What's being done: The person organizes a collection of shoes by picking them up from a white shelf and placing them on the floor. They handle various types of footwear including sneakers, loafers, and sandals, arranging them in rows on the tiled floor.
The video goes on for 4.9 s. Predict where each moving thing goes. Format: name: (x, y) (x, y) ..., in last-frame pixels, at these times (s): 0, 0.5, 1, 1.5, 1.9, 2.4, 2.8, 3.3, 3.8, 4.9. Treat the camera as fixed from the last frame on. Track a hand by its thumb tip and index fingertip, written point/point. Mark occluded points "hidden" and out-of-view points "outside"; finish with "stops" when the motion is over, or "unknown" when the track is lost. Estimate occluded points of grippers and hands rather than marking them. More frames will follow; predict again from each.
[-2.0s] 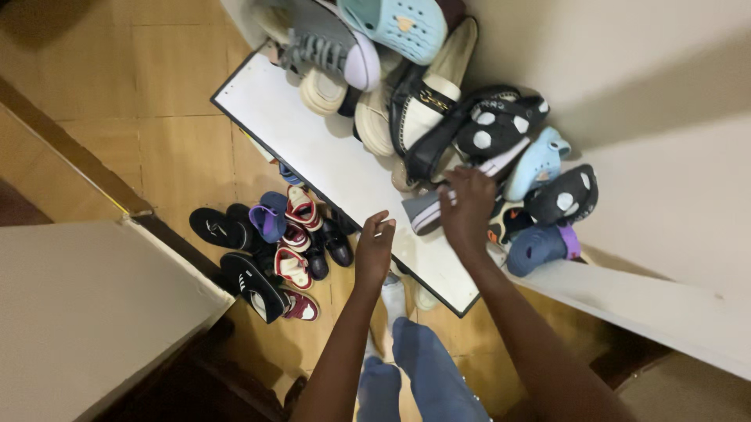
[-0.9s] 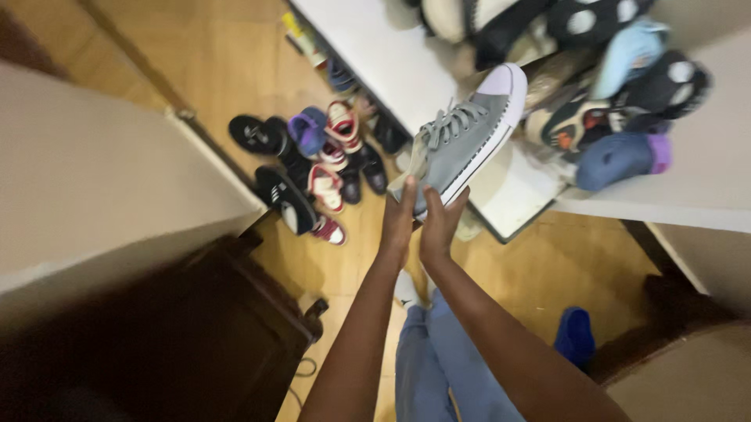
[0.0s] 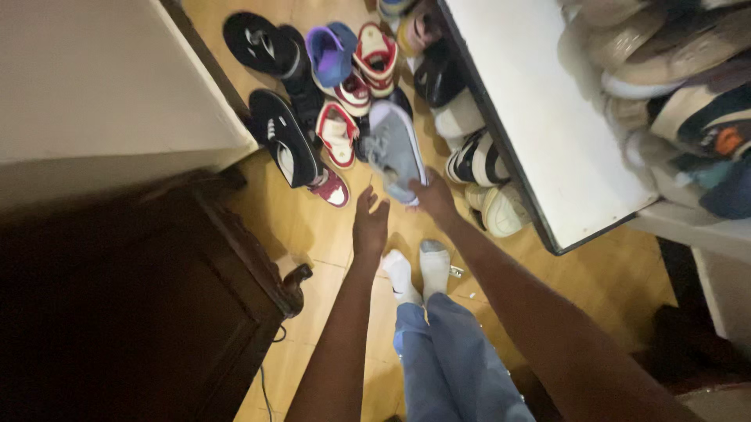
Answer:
grey canvas sneaker with white toe cap: (394, 152) (406, 127) (400, 163) stops
white lace-up sneaker: (505, 211) (505, 211) (505, 211) (530, 237) (455, 258) (363, 245) (341, 241) (365, 225) (325, 201) (319, 196)
black and white sneaker: (475, 162) (475, 162) (475, 162) (475, 162) (475, 162) (475, 162) hidden hidden hidden (509, 160)
left hand: (386, 203)/(369, 188) (396, 190)/(381, 177) (441, 217)/(431, 203) (455, 268)/(445, 253) (425, 262)/(408, 250) (371, 267)/(354, 255) (358, 260)/(342, 247) (364, 255)/(353, 243) (348, 243)/(340, 235) (427, 250)/(425, 241)
right hand: (412, 182)/(417, 172) (416, 171)/(412, 170) (505, 228)/(493, 233) (522, 254)/(517, 249) (438, 306)/(439, 297) (384, 272)/(399, 256) (372, 253)/(383, 234) (391, 246)/(399, 231) (348, 225)/(373, 210) (525, 180)/(515, 172)

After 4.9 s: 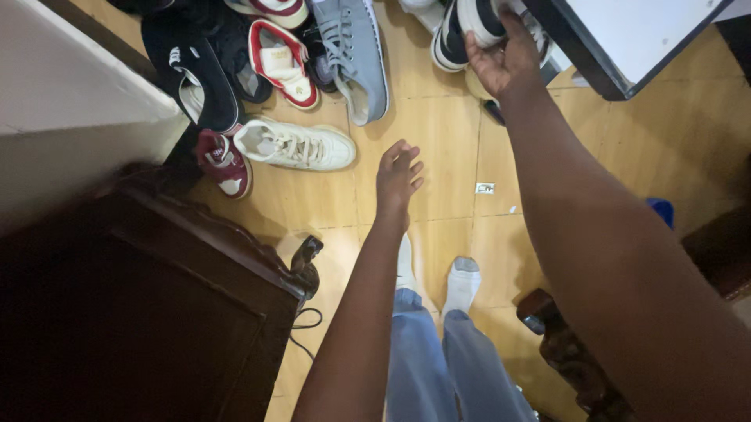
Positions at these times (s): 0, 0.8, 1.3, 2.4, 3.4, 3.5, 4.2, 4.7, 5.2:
black and white sneaker: (483, 21) (310, 134) (292, 111) stops
cream chunky sneaker: (479, 84) (479, 84) (479, 84) (486, 90) (260, 13) (248, 9) (239, 9) stops
left hand: (406, 151)/(404, 145) (317, 151)/(297, 154) (318, 142)/(301, 140) (400, 154)/(391, 151) (310, 152)/(307, 148) (308, 149)/(306, 144) (553, 24)/(513, 28) outside outside
right hand: (506, 12)/(491, 12) (357, 166)/(361, 139) (365, 143)/(373, 128) (460, 151)/(449, 142) (317, 126)/(290, 90) (315, 148)/(299, 106) outside outside outside

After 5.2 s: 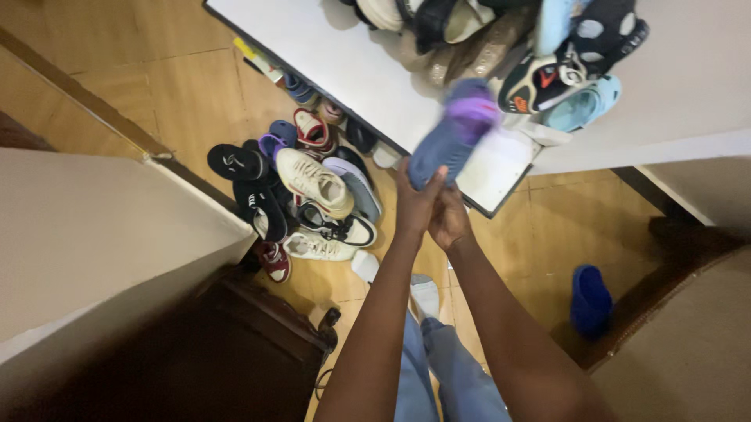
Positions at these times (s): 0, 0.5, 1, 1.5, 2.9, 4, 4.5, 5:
blue clog with purple strap: (452, 132) (328, 170) (313, 130) stops
black and white loafer with chain: (448, 21) (448, 21) (448, 21) (448, 21) outside (223, 160) (219, 121) (240, 112)
left hand: (440, 170)/(408, 158) (316, 194)/(312, 194) (286, 196)/(289, 192) (303, 187)/(306, 183) (394, 48)/(392, 43) (226, 176)/(225, 186) (214, 142)/(221, 157) (239, 122)/(241, 131)
right hand: (437, 185)/(434, 174) (326, 182)/(327, 189) (329, 157)/(334, 151) (347, 171)/(348, 169) (424, 23)/(432, 36) (270, 146)/(263, 129) (209, 75)/(178, 50) (225, 69)/(210, 50)

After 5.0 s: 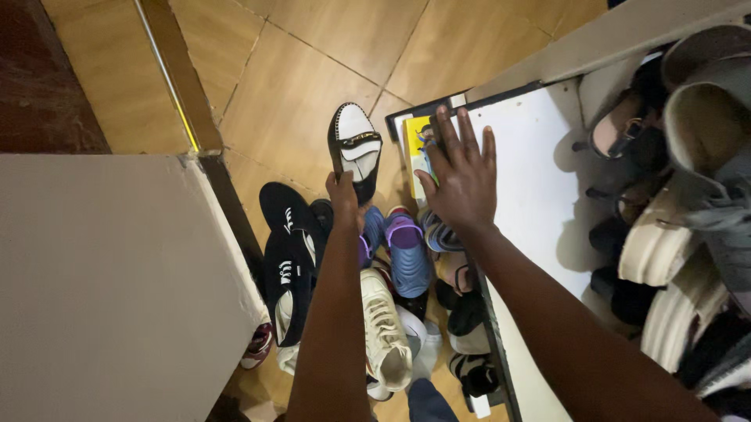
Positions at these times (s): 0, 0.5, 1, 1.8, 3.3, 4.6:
black and white loafer with chain: (354, 152) (362, 142) (377, 146) stops
black slipper with white dots: hidden hidden hidden (698, 416) (347, 229) (322, 143)
left hand: (349, 174)/(338, 172) (356, 197)/(354, 188) (354, 232)/(362, 222) outside/(497, 387) (342, 283)/(332, 270) outside
right hand: (420, 176)/(428, 144) (430, 165)/(444, 148) (427, 185)/(442, 135) outside (379, 405)/(384, 393) outside

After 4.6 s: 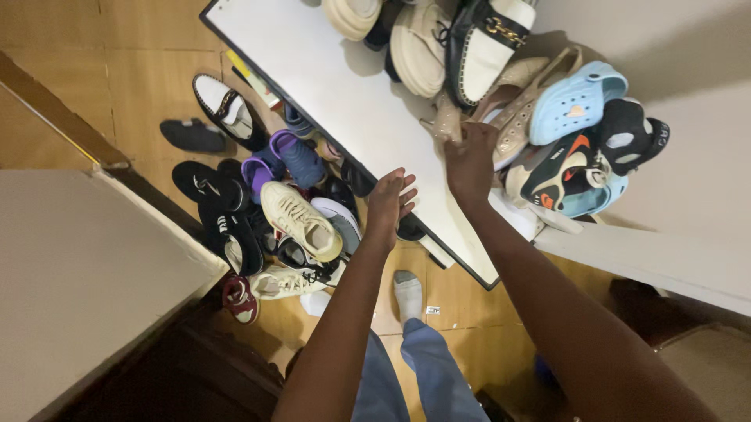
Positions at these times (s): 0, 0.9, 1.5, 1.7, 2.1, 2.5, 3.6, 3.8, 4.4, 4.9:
black and white loafer with chain: (489, 45) (491, 86) (263, 211) (241, 199) (213, 204) (200, 222) stops
beige glittery high heel: (447, 117) (447, 117) (447, 117) (447, 117) (447, 117) (447, 117) (443, 145) (400, 169) (255, 276) (245, 261)
left hand: (398, 177)/(402, 173) (405, 160)/(393, 143) (275, 247)/(274, 243) (248, 243)/(246, 244) (225, 236)/(224, 237) (242, 233)/(241, 227) (396, 188)/(394, 180) (402, 215)/(389, 197) (277, 301)/(271, 300) (258, 280)/(247, 277)
right hand: (449, 138)/(467, 122) (426, 154)/(443, 139) (289, 241)/(290, 231) (270, 239)/(270, 238) (270, 231)/(271, 231) (280, 230)/(279, 230) (421, 207)/(435, 197) (396, 255)/(401, 242) (295, 323)/(287, 309) (329, 314)/(331, 306)

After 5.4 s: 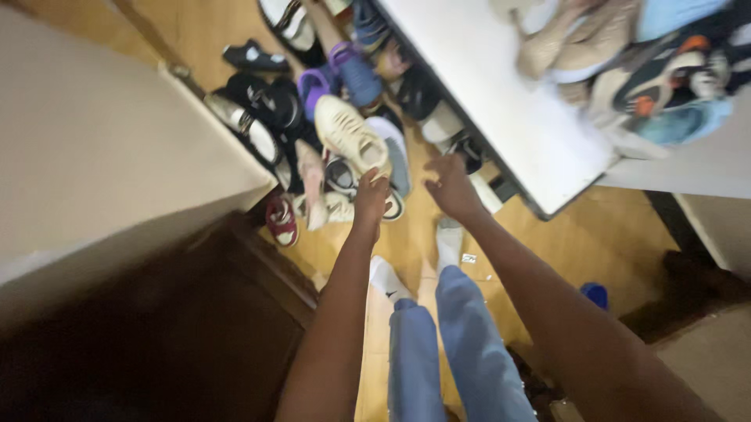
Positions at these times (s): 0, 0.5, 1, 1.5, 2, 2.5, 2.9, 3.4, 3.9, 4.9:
black slipper with white dots: outside outside outside outside outside outside outside (723, 55) (735, 62) (337, 205)
dark sneaker with orange swoosh: (663, 80) (689, 59) (626, 74) (413, 109) (327, 181) (291, 167) (284, 171) stops
left hand: (386, 180)/(378, 172) (559, 110)/(546, 106) (590, 76)/(564, 89) (385, 150)/(397, 144) (308, 208)/(311, 205) (321, 190)/(318, 183) (376, 176)/(380, 171) (500, 140)/(498, 141) (573, 159)/(560, 156) (348, 229)/(343, 227)
right hand: (425, 183)/(428, 168) (682, 78)/(747, 51) (646, 80)/(666, 79) (440, 184)/(449, 152) (337, 200)/(339, 184) (331, 215)/(325, 201) (420, 185)/(419, 178) (659, 114)/(741, 63) (666, 114)/(735, 77) (398, 232)/(401, 225)

